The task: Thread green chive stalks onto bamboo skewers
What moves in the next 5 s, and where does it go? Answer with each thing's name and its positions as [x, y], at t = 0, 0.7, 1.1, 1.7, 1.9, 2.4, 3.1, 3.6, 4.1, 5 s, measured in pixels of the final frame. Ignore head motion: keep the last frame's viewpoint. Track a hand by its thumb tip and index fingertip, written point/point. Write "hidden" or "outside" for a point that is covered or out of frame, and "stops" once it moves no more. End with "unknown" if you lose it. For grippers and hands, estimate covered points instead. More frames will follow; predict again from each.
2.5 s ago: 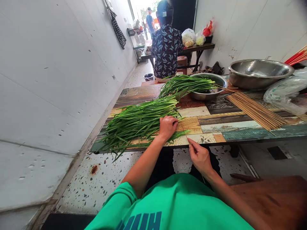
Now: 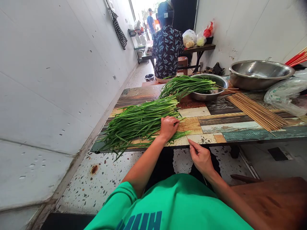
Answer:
left hand: [178, 123]/[180, 123] [179, 124]/[179, 124] [180, 123]/[181, 123] [176, 124]/[178, 125] [177, 124]/[178, 125] [177, 115]/[177, 118] [178, 123]/[179, 123] stops

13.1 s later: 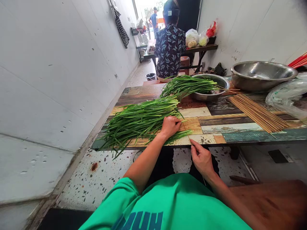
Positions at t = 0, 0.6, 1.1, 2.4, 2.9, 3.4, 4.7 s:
left hand: [180, 123]/[182, 123] [180, 123]/[182, 123] [180, 124]/[182, 124] [173, 120]/[173, 120] [178, 120]/[178, 121] [178, 119]/[180, 121] [181, 122]/[182, 124]

